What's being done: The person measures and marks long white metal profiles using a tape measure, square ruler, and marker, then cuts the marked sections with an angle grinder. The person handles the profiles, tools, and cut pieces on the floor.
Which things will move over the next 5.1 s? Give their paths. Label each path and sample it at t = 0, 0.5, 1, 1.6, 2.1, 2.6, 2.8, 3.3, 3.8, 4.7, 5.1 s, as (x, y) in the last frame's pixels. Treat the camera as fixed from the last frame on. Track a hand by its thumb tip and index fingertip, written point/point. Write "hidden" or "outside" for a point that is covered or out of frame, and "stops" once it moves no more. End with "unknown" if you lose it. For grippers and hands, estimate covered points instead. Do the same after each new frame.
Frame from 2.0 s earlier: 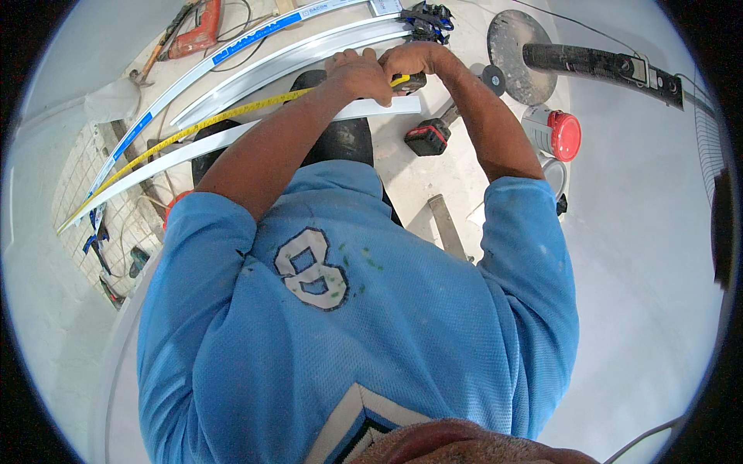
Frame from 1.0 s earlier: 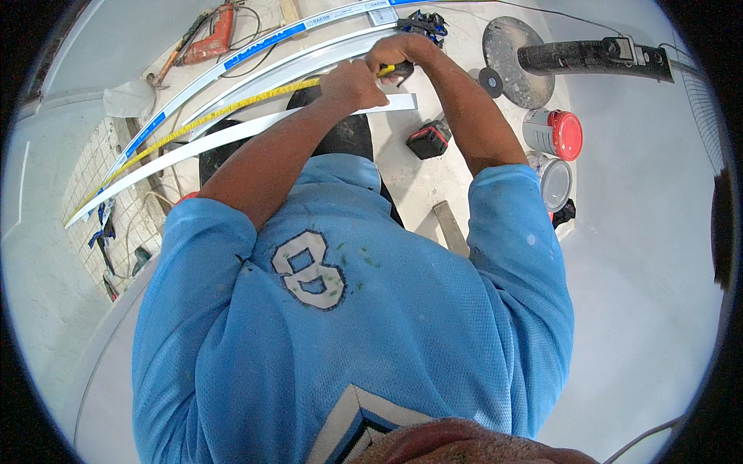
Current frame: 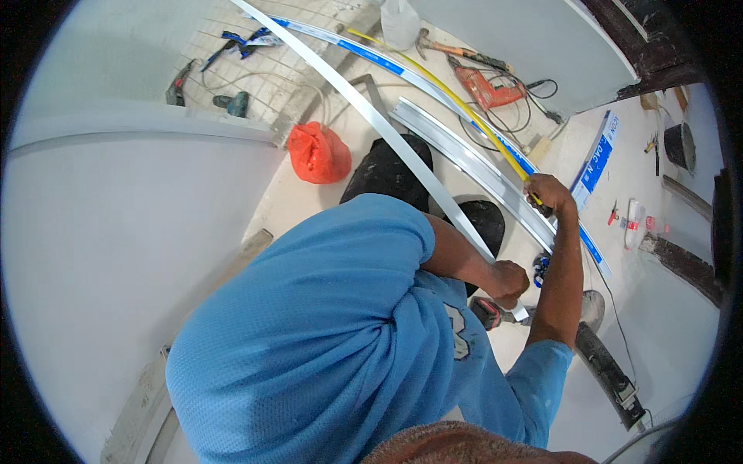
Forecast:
long white metal profile: (377, 122) (378, 133) (370, 127) (371, 119) (411, 168) (415, 168) (413, 165) (413, 165) (417, 164) (437, 132) (428, 124)
yellow and black tape measure: (540, 203) (494, 173) hidden hidden (478, 163) (478, 163) (478, 163) (478, 163) (478, 163) (478, 163) (462, 166)
black marker with white end: hidden hidden hidden (387, 75) (580, 187) (538, 314) (533, 313) (529, 312) (546, 326) (537, 249) (525, 260)
left hand: (506, 296)/(508, 288) (508, 300)/(516, 293) (531, 295)/(546, 285) (533, 284)/(535, 277) (507, 290)/(497, 279) (501, 286)/(488, 272) (502, 286)/(488, 272) (501, 284)/(489, 275) (496, 283)/(493, 268) (502, 205)/(513, 198) (468, 180)/(454, 163)
right hand: (524, 188)/(528, 193) (484, 170)/(493, 167) (403, 113)/(403, 111) (386, 91)/(391, 92) (557, 190)/(541, 178) (517, 298)/(516, 296) (514, 295)/(513, 293) (512, 293)/(511, 293) (536, 301)/(534, 297) (525, 244)/(519, 248) (531, 253)/(528, 248)

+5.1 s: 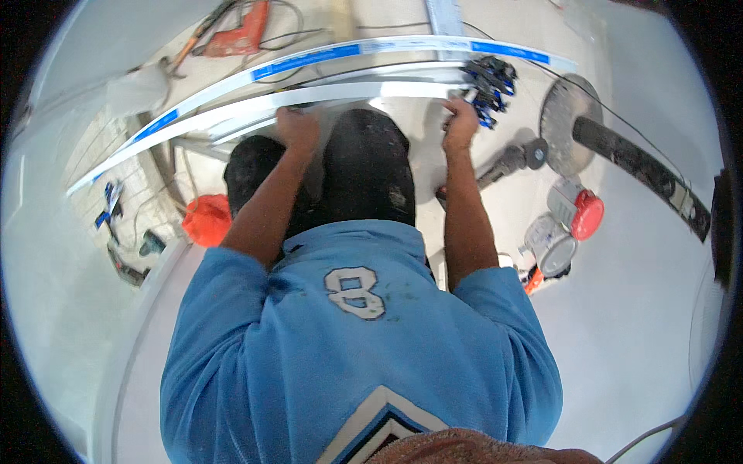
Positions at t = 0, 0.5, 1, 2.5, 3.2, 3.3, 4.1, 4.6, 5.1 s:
long white metal profile: (244, 109) (249, 101) (207, 111) (179, 136) (179, 136) (179, 136) (179, 136) (135, 151) (132, 152)
yellow and black tape measure: (297, 109) (309, 103) (306, 96) (316, 168) (410, 186) (434, 212) (341, 180) (253, 111) (223, 111)
black marker with white end: (448, 121) (444, 128) (440, 136) stops
left hand: (320, 109)/(296, 109) (329, 95)/(303, 92) (325, 98)/(303, 96) (308, 151)/(318, 152) (125, 170)/(130, 164) (100, 194)/(103, 189) (109, 172)/(111, 165) (117, 155)/(117, 151) (114, 156)/(112, 153)
right hand: (454, 102)/(449, 98) (442, 105)/(467, 89) (441, 89)/(438, 66) (325, 179)/(312, 125) (454, 141)/(436, 123) (498, 136)/(485, 135) (411, 115)/(422, 120) (251, 105)/(263, 107) (208, 117)/(217, 118)

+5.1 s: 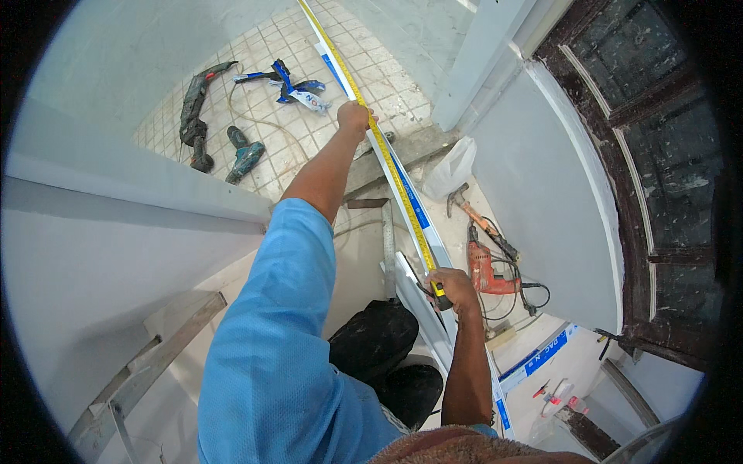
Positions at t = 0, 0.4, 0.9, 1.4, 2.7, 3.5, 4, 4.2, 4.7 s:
long white metal profile: (383, 160) (380, 160) (382, 160) (389, 161) (411, 236) (424, 276) (428, 281) stops
yellow and black tape measure: (440, 295) (438, 284) (435, 283) (436, 282) (397, 261) (471, 407) (474, 401) stops
left hand: (364, 109)/(366, 105) (363, 109)/(365, 103) (364, 105)/(363, 98) (366, 107)/(366, 101) (377, 186)/(394, 182) (373, 169)/(389, 168) (374, 170)/(390, 171) (369, 169)/(390, 167) (377, 172)/(393, 173)
right hand: (432, 277)/(428, 282) (427, 265)/(424, 272) (425, 262)/(422, 269) (428, 260)/(424, 268) (402, 251)/(402, 251) (468, 400)/(470, 401) (473, 396)/(475, 394) stops

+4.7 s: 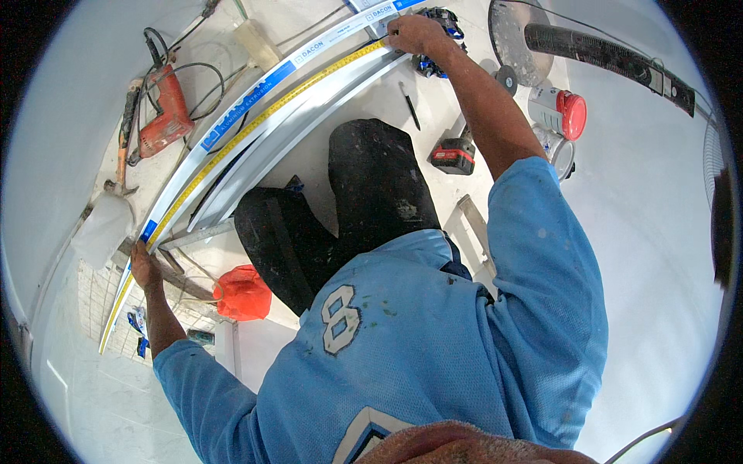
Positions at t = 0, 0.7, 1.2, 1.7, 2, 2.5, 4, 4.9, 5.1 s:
long white metal profile: (211, 165) (192, 160) stops
yellow and black tape measure: (398, 39) (401, 101) (346, 171) (303, 232) (278, 238) (293, 225) (447, 175) (432, 185) (432, 185)
black marker with white end: (410, 107) (410, 107) (410, 107) (410, 107) (410, 107) (410, 107) (410, 107) (408, 104) (437, 124)
steel try square with brown handle: (188, 238) (188, 238) (188, 238) (188, 238) (188, 238) (188, 238) (203, 231) (279, 154) (346, 93)
left hand: (149, 254)/(141, 242) (153, 263)/(139, 251) (152, 321)/(149, 318) (156, 321)/(155, 319) (153, 314)/(150, 314) (163, 277)/(162, 263) (193, 238)/(186, 231) (278, 125)/(268, 133) (338, 69)/(330, 73)
right hand: (389, 38)/(391, 31) (393, 107)/(390, 102) (331, 155)/(337, 146) (291, 210)/(299, 198) (261, 226)/(273, 210) (276, 200)/(282, 190) (436, 163)/(440, 156) (411, 110)/(409, 105) (416, 132)/(412, 113)

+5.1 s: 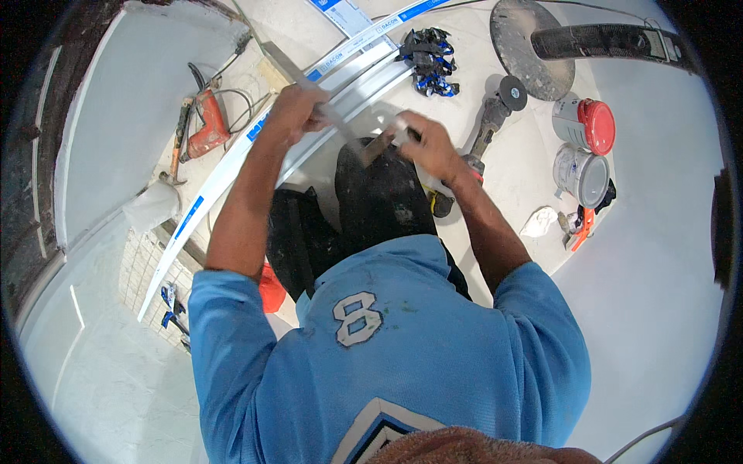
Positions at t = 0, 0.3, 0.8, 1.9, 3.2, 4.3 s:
long white metal profile: (232, 165) (232, 165) (239, 162) (235, 178) (236, 202) (240, 197)
black marker with white end: (406, 131) (409, 123) (479, 118) (448, 129) (498, 188) (534, 232)
steel try square with brown handle: (327, 110) (371, 85) (439, 61) (379, 53) (420, 88) (422, 76)
left hand: (326, 92)/(323, 96) (355, 57)/(361, 63) (350, 76)/(351, 59) (393, 102)/(380, 103) (456, 165)/(422, 161) (449, 143)/(413, 150)
right hand: (400, 144)/(398, 127) (413, 125)/(410, 101) (462, 105)/(458, 108) (413, 127)/(402, 122) (462, 190)/(438, 169) (523, 215)/(533, 196)

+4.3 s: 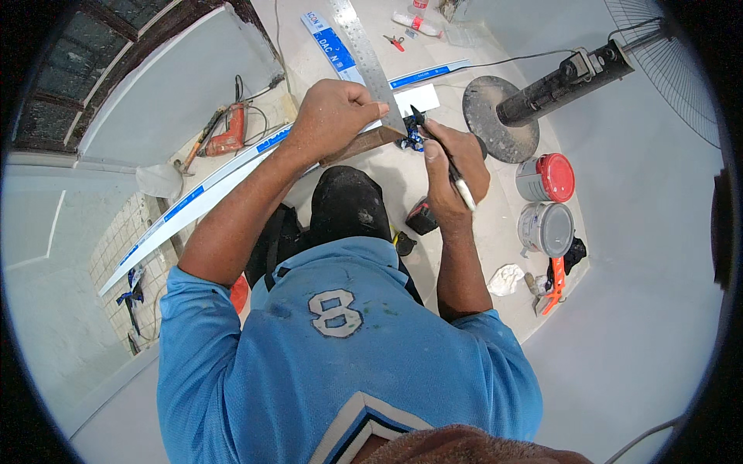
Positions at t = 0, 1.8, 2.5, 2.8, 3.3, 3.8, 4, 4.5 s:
long white metal profile: (238, 176) (266, 189) (273, 179) (273, 179) (273, 177) (271, 178) (271, 178) (204, 199)
black marker with white end: (448, 166) (420, 163) (429, 153) (428, 155) (451, 162) (450, 162) (453, 165) (437, 157)
steel try square with brown handle: (374, 79) (362, 80) (370, 74) (369, 74) (368, 72) (365, 71) (366, 72) (395, 62)
left hand: (383, 110)/(363, 120) (379, 116)/(372, 112) (395, 115)/(359, 119) (393, 116)/(360, 118) (392, 111)/(353, 118) (382, 110)/(352, 121) (382, 110)/(351, 122) (407, 125)/(387, 133)
right hand: (432, 145)/(435, 128) (392, 136)/(379, 131) (402, 126)/(386, 118) (401, 126)/(384, 118) (439, 144)/(432, 130) (428, 143)/(424, 121) (427, 145)/(424, 124) (406, 140)/(399, 135)

